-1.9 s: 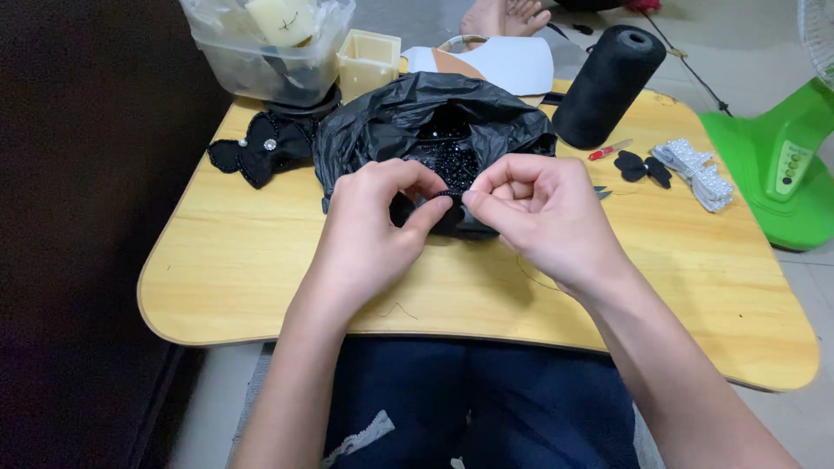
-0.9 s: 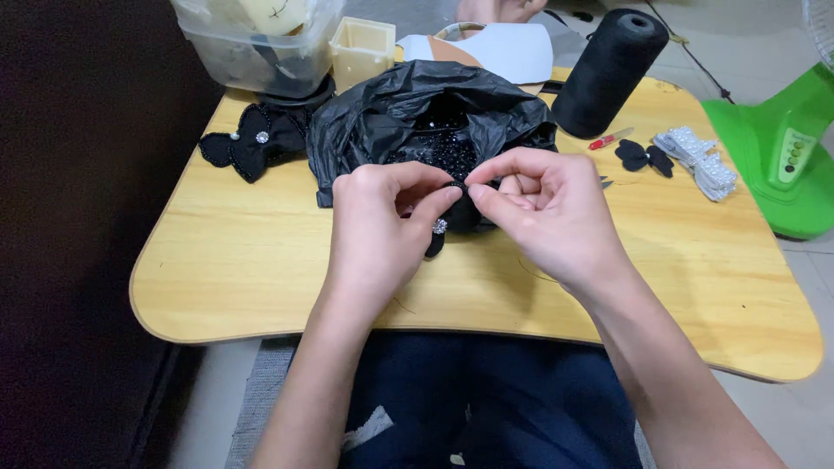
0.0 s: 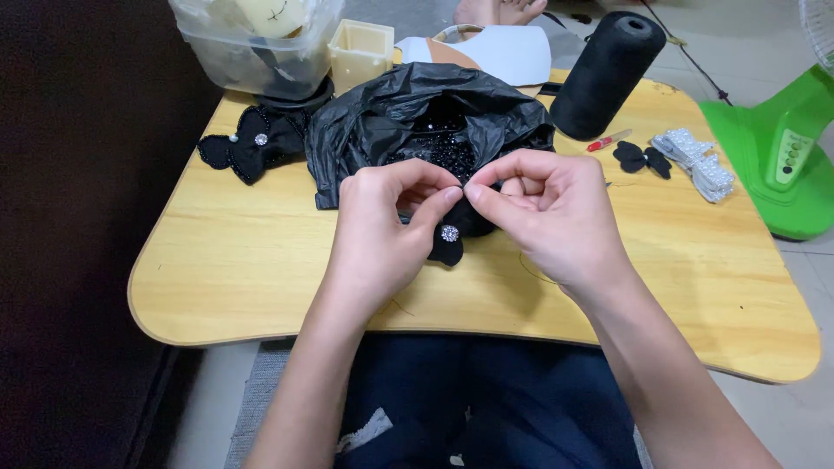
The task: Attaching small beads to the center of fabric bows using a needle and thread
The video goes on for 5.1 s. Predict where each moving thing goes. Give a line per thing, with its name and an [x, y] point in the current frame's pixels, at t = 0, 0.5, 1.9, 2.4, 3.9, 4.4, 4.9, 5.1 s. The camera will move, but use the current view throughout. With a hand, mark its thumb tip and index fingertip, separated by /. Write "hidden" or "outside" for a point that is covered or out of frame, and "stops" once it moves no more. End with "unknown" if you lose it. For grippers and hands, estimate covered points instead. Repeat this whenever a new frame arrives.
black fabric bow with rhinestone center: [451, 231] [456, 232] [401, 215] [400, 216] [391, 208] [399, 214] stops
sewing needle with black thread: hidden hidden hidden hidden [402, 158] [399, 179] stops
left hand: [453, 194]/[458, 190] [459, 195]/[458, 187] [394, 174]/[396, 171] [393, 175]/[398, 172] [377, 175]/[380, 164] [390, 176]/[393, 165] stops
right hand: [471, 195]/[471, 179] [474, 188]/[477, 176] [416, 173]/[410, 171] [419, 178]/[413, 175] [418, 188]/[403, 174] [414, 206]/[396, 192] stops

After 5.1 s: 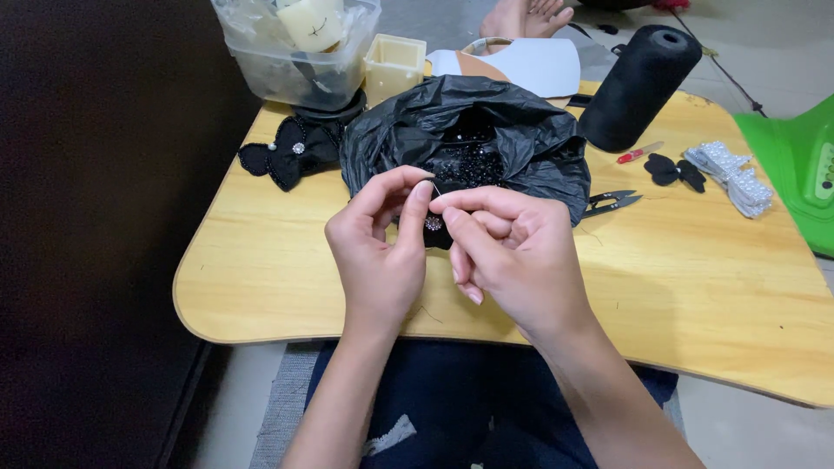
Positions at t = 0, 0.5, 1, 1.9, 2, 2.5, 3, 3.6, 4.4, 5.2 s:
black fabric bow with rhinestone center: [434, 223] [437, 224] [440, 225] [445, 226] [447, 226] [451, 228] [465, 221] [487, 227] [414, 212] [376, 240]
sewing needle with black thread: [437, 190] [441, 192] [442, 193] [448, 194] [450, 194] [459, 197] [456, 177] [536, 176] [629, 175] [594, 166]
left hand: [427, 184]/[430, 174] [431, 186]/[435, 180] [434, 189]/[437, 178] [440, 189]/[443, 180] [441, 189]/[444, 179] [452, 189]/[453, 186] [466, 188]/[470, 195] [493, 203]/[498, 208] [409, 190]/[419, 186] [377, 200]/[388, 202]
right hand: [447, 215]/[431, 205] [452, 216]/[435, 210] [452, 216]/[435, 214] [457, 215]/[442, 213] [457, 215]/[443, 211] [463, 207]/[451, 209] [479, 181]/[476, 197] [575, 150]/[565, 146] [650, 153]/[639, 161] [603, 167]/[593, 176]

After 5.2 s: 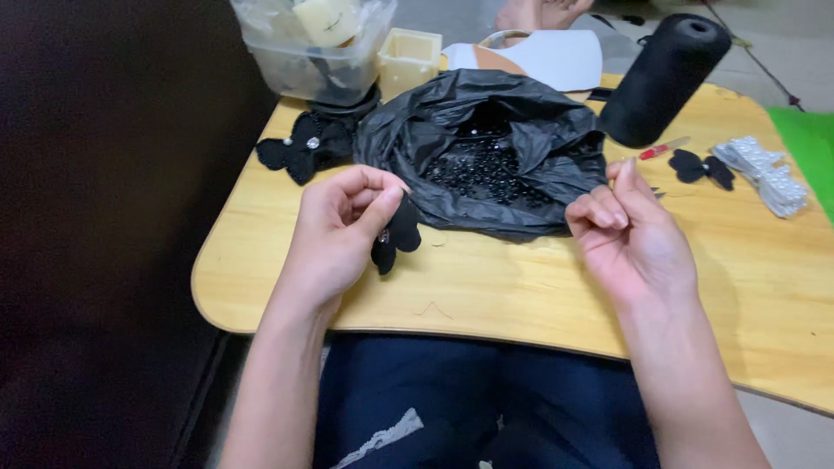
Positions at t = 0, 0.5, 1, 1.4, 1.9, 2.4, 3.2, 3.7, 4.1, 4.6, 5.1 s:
black fabric bow with rhinestone center: [395, 234] [414, 248] [422, 253] [431, 240] [438, 230] [434, 212] [436, 214] [426, 204] [419, 195] [409, 193] [407, 193]
left hand: [396, 195]/[407, 196] [417, 214]/[424, 213] [428, 224]/[432, 221] [434, 208]/[441, 200] [440, 208]/[434, 196] [457, 217]/[434, 199] [446, 213]/[434, 201] [427, 195]/[426, 188] [443, 201]/[440, 193] [447, 185]/[436, 180] [446, 187]/[437, 189]
right hand: [632, 161]/[621, 170] [432, 229]/[420, 223] [437, 232]/[448, 245] [446, 208]/[454, 220] [459, 187]/[464, 202] [465, 178]/[468, 194] [466, 188]/[466, 202] [460, 187]/[461, 201] [461, 183]/[457, 191] [453, 203]/[454, 210] [454, 206]/[453, 213]

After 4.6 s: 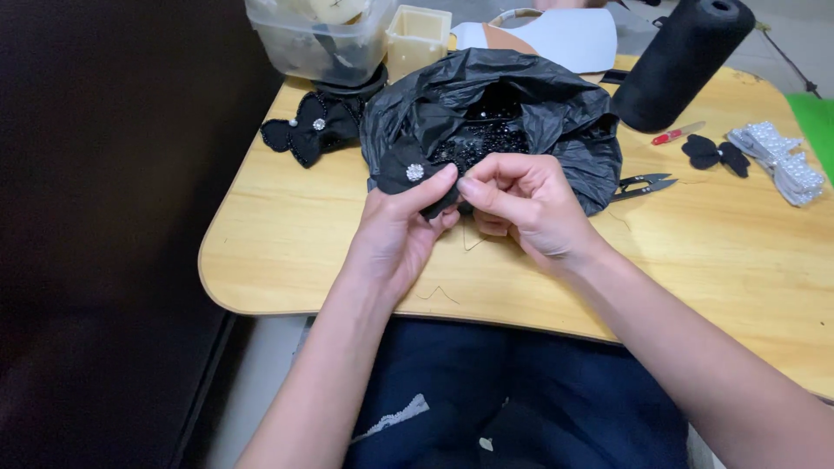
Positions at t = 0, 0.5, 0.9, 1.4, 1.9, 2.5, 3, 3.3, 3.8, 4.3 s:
sewing needle with black thread: hidden hidden [508, 134] [473, 175] stops
right hand: [461, 188]/[462, 195] [462, 190]/[461, 197] [512, 131]/[489, 148] [470, 167]/[474, 177] stops

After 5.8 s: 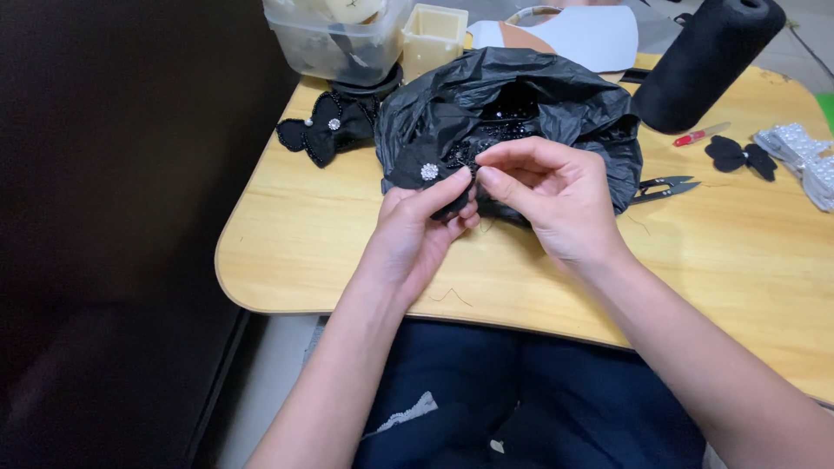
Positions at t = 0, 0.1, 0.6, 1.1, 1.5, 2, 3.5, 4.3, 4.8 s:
black fabric bow with rhinestone center: [429, 173] [430, 173] [445, 178] [396, 159] [404, 174] [424, 181] [428, 183] [432, 183] [439, 189]
sewing needle with black thread: [476, 175] [476, 176] [576, 124] [688, 67] [618, 91] [485, 176] [501, 169] [490, 185] [492, 197]
left hand: [469, 168]/[468, 191] [472, 168]/[470, 189] [479, 190]/[483, 191] [424, 175]/[421, 173] [426, 160]/[441, 154] [455, 182]/[465, 182] [464, 185]/[470, 192] [467, 191]/[472, 194] [476, 196]/[481, 204]
right hand: [479, 174]/[484, 151] [475, 177]/[482, 150] [489, 177]/[492, 167] [684, 83]/[673, 88] [621, 97]/[607, 103] [492, 162]/[493, 165] [509, 153]/[510, 157] [499, 166]/[501, 176] [501, 168]/[499, 190]

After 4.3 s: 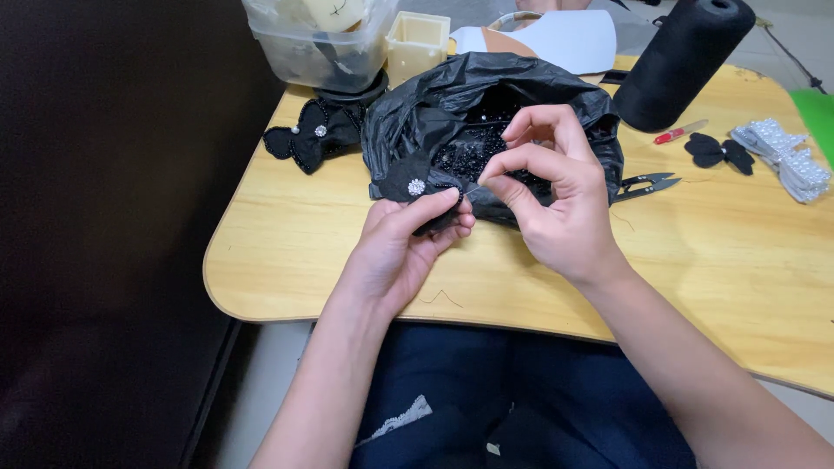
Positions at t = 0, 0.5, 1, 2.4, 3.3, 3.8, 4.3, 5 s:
black fabric bow with rhinestone center: [417, 189] [423, 194] [423, 196] [419, 184] [402, 156] [258, 94] [432, 125] [592, 232]
sewing needle with black thread: [473, 189] [475, 201] [471, 204] [452, 213] [451, 183] [468, 233] hidden hidden
left hand: [451, 195]/[456, 198] [460, 200]/[465, 208] [460, 202]/[464, 213] [447, 197]/[458, 183] [443, 159]/[433, 152] [288, 65]/[292, 75] [500, 89]/[465, 109] [635, 209]/[626, 206]
right hand: [481, 170]/[483, 180] [483, 172]/[482, 193] [479, 174]/[481, 194] [447, 226]/[451, 161] [459, 194]/[465, 197] [483, 254]/[487, 260] [472, 140]/[466, 134] [634, 213]/[623, 228]

